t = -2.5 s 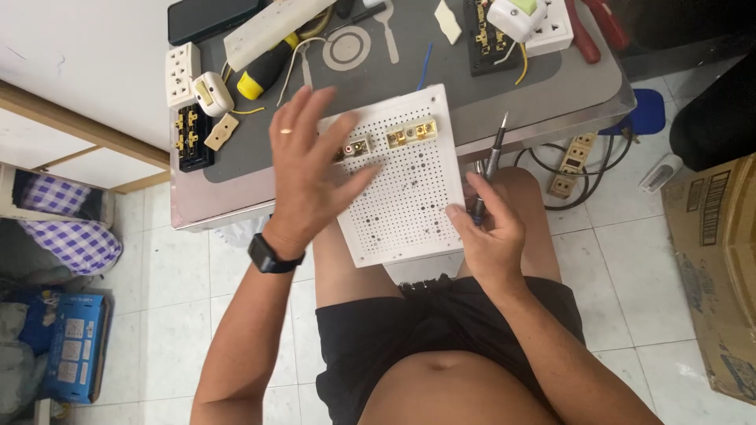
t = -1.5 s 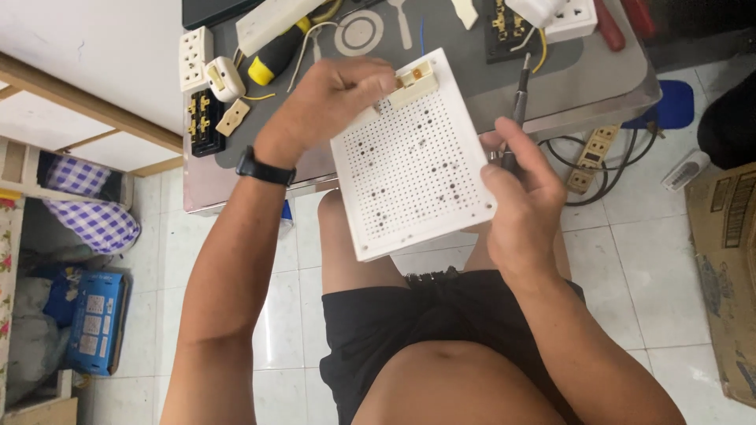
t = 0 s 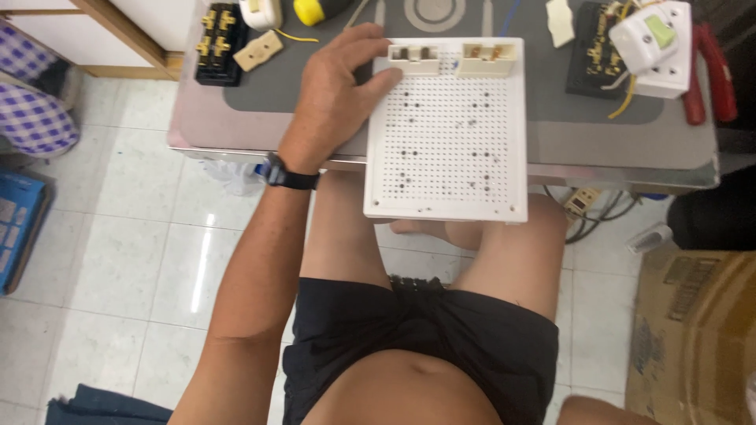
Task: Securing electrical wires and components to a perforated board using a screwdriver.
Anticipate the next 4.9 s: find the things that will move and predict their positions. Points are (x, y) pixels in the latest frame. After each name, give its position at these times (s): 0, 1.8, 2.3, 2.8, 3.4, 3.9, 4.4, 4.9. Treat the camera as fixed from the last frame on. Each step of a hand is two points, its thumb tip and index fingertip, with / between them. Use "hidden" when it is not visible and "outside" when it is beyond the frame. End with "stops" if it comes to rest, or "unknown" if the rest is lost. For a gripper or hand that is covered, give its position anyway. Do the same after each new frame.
dark slim screwdriver: hidden (417, 311) (439, 222) (487, 30) (536, 23) (490, 42) (472, 60) (484, 41)
white rocker switch with wires: (261, 12) outside outside outside outside outside outside (384, 7)
left hand: (395, 73)/(391, 47) outside outside (396, 43)/outside (367, 39)/outside (401, 11)/outside (398, 7)/outside outside
right hand: (597, 341)/(592, 336) (411, 322)/(400, 320) (528, 154)/(520, 126) (441, 49)/(451, 58) (485, 62)/(487, 101) (457, 82)/(461, 100) (452, 86)/(446, 94) (460, 67)/(455, 67)

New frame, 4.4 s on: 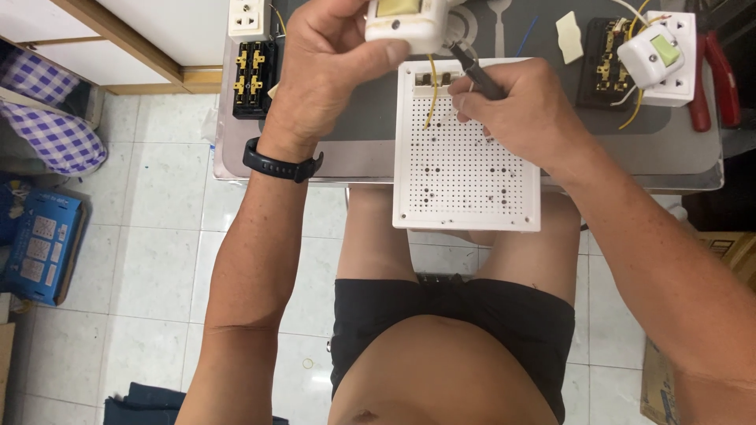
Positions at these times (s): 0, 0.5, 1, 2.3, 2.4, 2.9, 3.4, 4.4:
dark slim screwdriver: (478, 76) (489, 58) (475, 67) (497, 68) (496, 68) (506, 73) (506, 83) (468, 94)
white rocker switch with wires: (404, 18) (396, 47) (380, 111) (379, 57) (371, 45) (384, 50) (397, 47) (412, 47)
left hand: (409, 46)/outside (381, 5)/(372, 21) (362, 98)/(375, 65) (379, 82)/(381, 23) (370, 65)/(370, 42) (391, 81)/(395, 22) (398, 83)/(401, 27) (429, 74)/(413, 49)
right hand: (460, 100)/(455, 108) (467, 84)/(462, 84) (448, 80)/(463, 118) (460, 84)/(471, 118) (458, 82)/(471, 123) (474, 92)/(480, 126) (482, 104)/(475, 109) (449, 98)/(463, 120)

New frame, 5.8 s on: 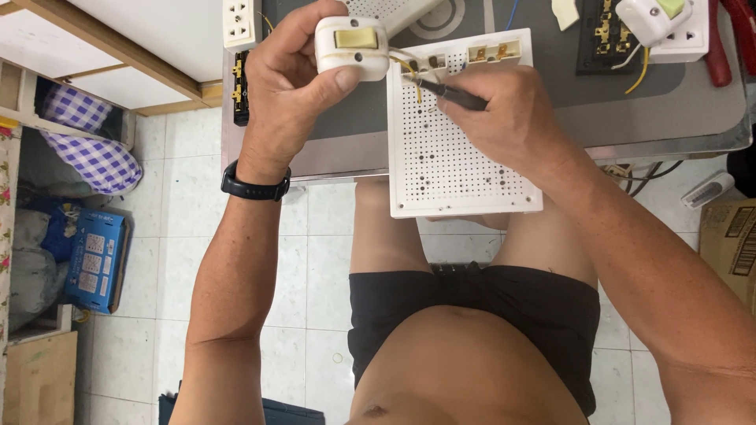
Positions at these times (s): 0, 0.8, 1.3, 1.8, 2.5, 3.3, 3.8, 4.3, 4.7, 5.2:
dark slim screwdriver: (452, 94) (457, 103) (457, 102) (463, 130) (548, 208) (549, 209) (557, 209) (554, 209) (558, 209) (562, 206)
white rocker switch with wires: (352, 47) (370, 88) (364, 80) (365, 50) (403, 60) (420, 57) (412, 51) (417, 50) (441, 38) (424, 62)
left hand: (356, 71)/(342, 12) (374, 118)/(374, 60) (363, 100)/(365, 52) (366, 58)/(364, 29) (409, 66)/(418, 37) (428, 73)/(425, 30) (417, 69)/(408, 15) (427, 59)/(401, 19) (461, 69)/(417, 8) (441, 96)/(412, 43)
right hand: (441, 97)/(437, 90) (441, 107)/(439, 98) (445, 104)/(438, 99) (470, 126)/(467, 103) (498, 216)/(513, 253) (501, 210)/(474, 214) (507, 206)/(476, 219) (505, 207)/(511, 249) (510, 205)/(481, 218) (516, 202)/(525, 246)

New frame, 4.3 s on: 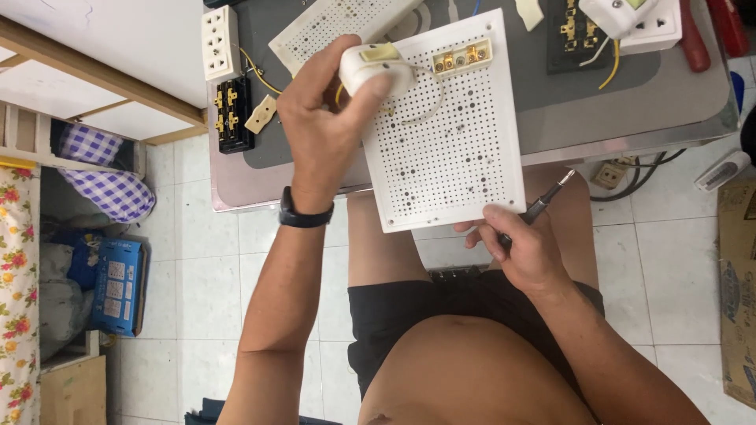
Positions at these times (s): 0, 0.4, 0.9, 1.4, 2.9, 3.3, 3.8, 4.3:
dark slim screwdriver: (535, 209) (539, 209) (544, 205) (527, 247) (418, 75) (404, 78) (392, 88) (410, 94)
white rocker switch with wires: (376, 68) (400, 53) (390, 77) (357, 71) (341, 71) (342, 70) (327, 67) (344, 75)
left hand: (386, 76)/(357, 41) (425, 80)/(372, 28) (412, 108)/(375, 60) (373, 93)/(341, 57) (318, 77)/(344, 62) (315, 79)/(342, 64) (297, 74)/(345, 74) (328, 87)/(334, 60)
right hand: (486, 210)/(496, 253) (490, 209)/(464, 223) (497, 204)/(510, 248) (482, 248)/(492, 291) (398, 93)/(403, 118) (388, 98)/(394, 122) (387, 103)/(427, 118) (394, 103)/(425, 130)

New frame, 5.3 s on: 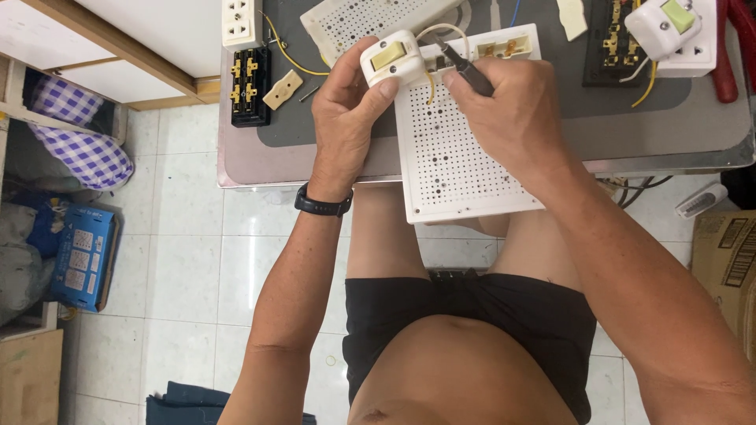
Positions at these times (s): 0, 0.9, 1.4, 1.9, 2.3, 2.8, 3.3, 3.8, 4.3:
dark slim screwdriver: (469, 73) (458, 87) (462, 91) (473, 88) (478, 85) (487, 96) (480, 96) (480, 100) (444, 90)
white rocker switch with wires: (392, 60) (382, 56) (379, 57) (398, 82) (397, 81) (444, 51) (461, 13) (404, 44) (414, 36)
left hand: (393, 83)/(375, 40) (380, 79)/(368, 39) (371, 77)/(366, 39) (398, 112)/(383, 57) (392, 106)/(384, 56) (435, 70)/(430, 25) outside/(447, 20) (403, 57)/(400, 21) (398, 39)/(413, 20)
right hand: (448, 73)/(492, 111) (442, 90)/(486, 115) (455, 91)/(476, 116) (455, 91)/(480, 105) (459, 86)/(485, 111) (459, 92)/(495, 116) (457, 98)/(499, 122) (456, 99)/(481, 106) (426, 89)/(425, 81)

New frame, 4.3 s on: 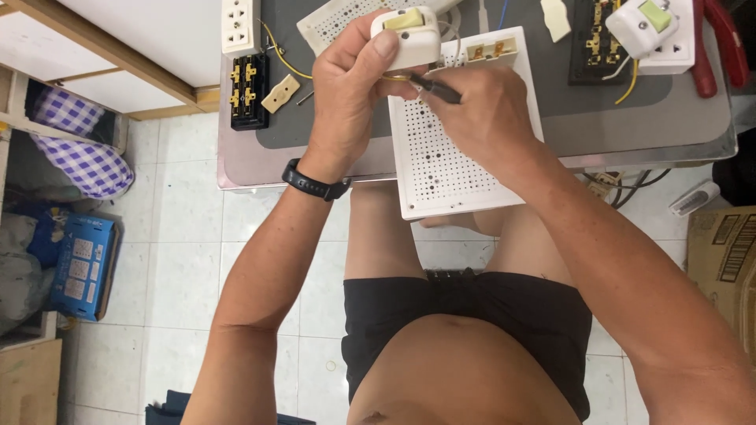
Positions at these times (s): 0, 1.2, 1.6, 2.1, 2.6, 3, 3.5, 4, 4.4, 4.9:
white perforated board with fuse holders: (464, 125) (464, 125) (464, 125) (468, 123) (471, 123) (478, 124) (482, 128) (470, 141) (480, 147) (493, 146)
dark slim screwdriver: (437, 89) (439, 101) (488, 139) (536, 230) (552, 215) (559, 230) (563, 242) (549, 264) (545, 281) (584, 266)
white rocker switch with wires: (406, 35) (387, 41) (381, 52) (355, 84) (355, 105) (381, 116) hidden hidden hidden (443, 151)
left hand: (392, 38)/(406, 22) (375, 49)/(379, 22) (370, 54)/(375, 39) (349, 90)/(335, 60) (375, 135)/(355, 78) (399, 118)/(395, 58) (408, 112)/(381, 126) (396, 137)/(385, 140) (408, 137)/(416, 135) (502, 87)/(424, 129)
right hand: (421, 89)/(419, 81) (440, 89)/(431, 95) (467, 140)/(486, 147) (520, 179)/(498, 189) (507, 189)/(484, 209) (510, 203)/(490, 205) (514, 214)/(507, 249) (498, 235)/(501, 277) (496, 247)/(487, 263) (536, 235)/(503, 252)

